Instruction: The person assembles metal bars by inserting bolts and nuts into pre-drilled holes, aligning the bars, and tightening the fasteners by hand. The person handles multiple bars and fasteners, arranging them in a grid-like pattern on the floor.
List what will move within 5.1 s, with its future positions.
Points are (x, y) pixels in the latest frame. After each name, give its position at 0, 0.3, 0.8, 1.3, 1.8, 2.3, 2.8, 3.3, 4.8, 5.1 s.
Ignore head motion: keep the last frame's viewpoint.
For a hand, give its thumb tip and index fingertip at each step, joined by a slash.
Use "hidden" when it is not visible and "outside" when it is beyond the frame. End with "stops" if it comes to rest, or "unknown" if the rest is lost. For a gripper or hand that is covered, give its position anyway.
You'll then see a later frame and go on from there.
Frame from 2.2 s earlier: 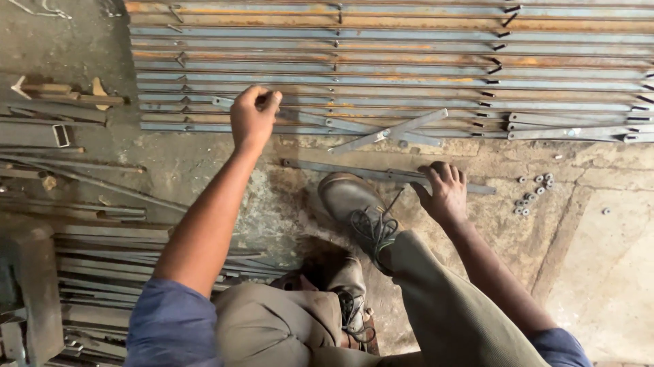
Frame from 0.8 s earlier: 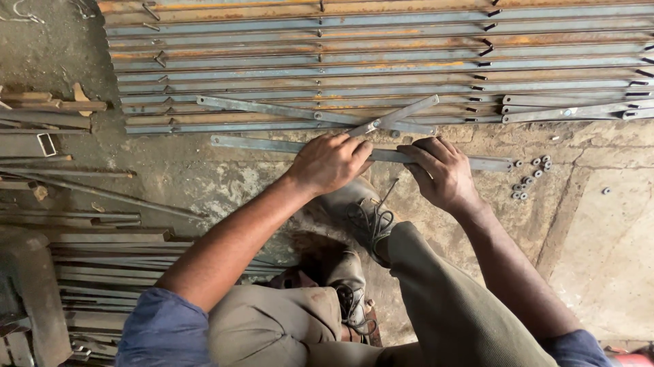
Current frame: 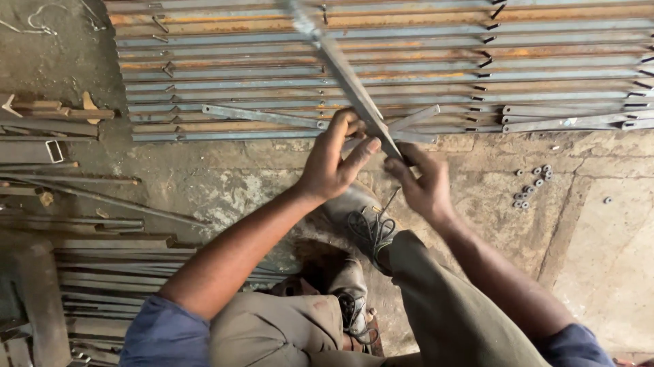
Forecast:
pair of long flat metal bars: (360, 100) (344, 125) (348, 128) (328, 119) stops
left hand: (373, 139)/(366, 120) (337, 156)/(336, 128) (319, 138)/(315, 124) (309, 134)/(295, 129) (315, 136)/(301, 130) (312, 134)/(299, 123) stops
right hand: (387, 165)/(387, 142) (394, 158)/(396, 144) (378, 138)/(373, 123) (352, 117)/(344, 106) (355, 119)/(348, 107) (354, 121)/(346, 107) (409, 146)/(403, 136) (407, 152)/(402, 144) (330, 131)/(331, 115) (330, 130)/(333, 112)

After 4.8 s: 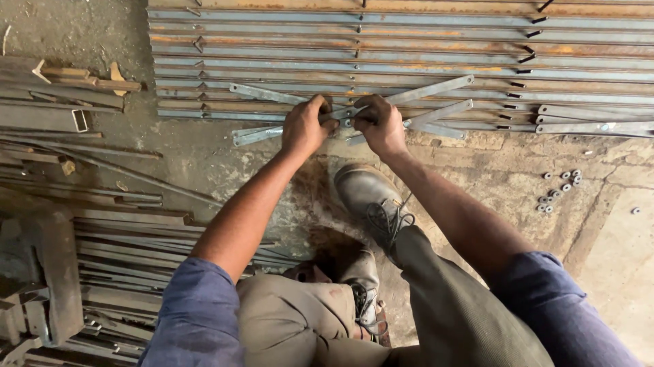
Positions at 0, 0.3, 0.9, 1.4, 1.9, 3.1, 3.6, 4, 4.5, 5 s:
left hand: (337, 124)/(325, 110) (337, 124)/(325, 109) (324, 117)/(312, 119) (339, 128)/(339, 134) (336, 126)/(334, 137) (334, 127)/(334, 136) (337, 124)/(332, 139) (277, 138)/(275, 99) (264, 133)/(262, 104) (207, 106)/(189, 109)
right hand: (355, 123)/(357, 107) (355, 122)/(360, 103) (373, 144)/(371, 141) (369, 140)/(367, 137) (372, 141)/(371, 132) (368, 132)/(371, 126) (360, 135)/(363, 142) (439, 136)/(437, 89) (442, 136)/(451, 98) (480, 141)/(480, 140)

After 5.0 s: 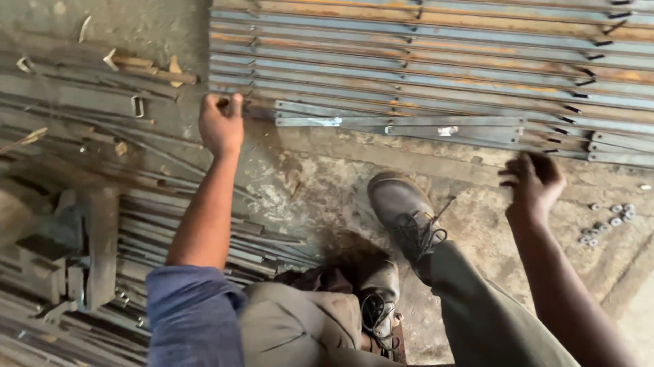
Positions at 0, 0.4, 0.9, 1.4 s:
left hand: (246, 100)/(230, 102) (239, 116)/(242, 120) (233, 103)/(225, 113) (238, 108)/(230, 113)
right hand: (521, 155)/(521, 153) (528, 164)/(518, 158) (523, 169)/(518, 162) (531, 219)/(537, 212)

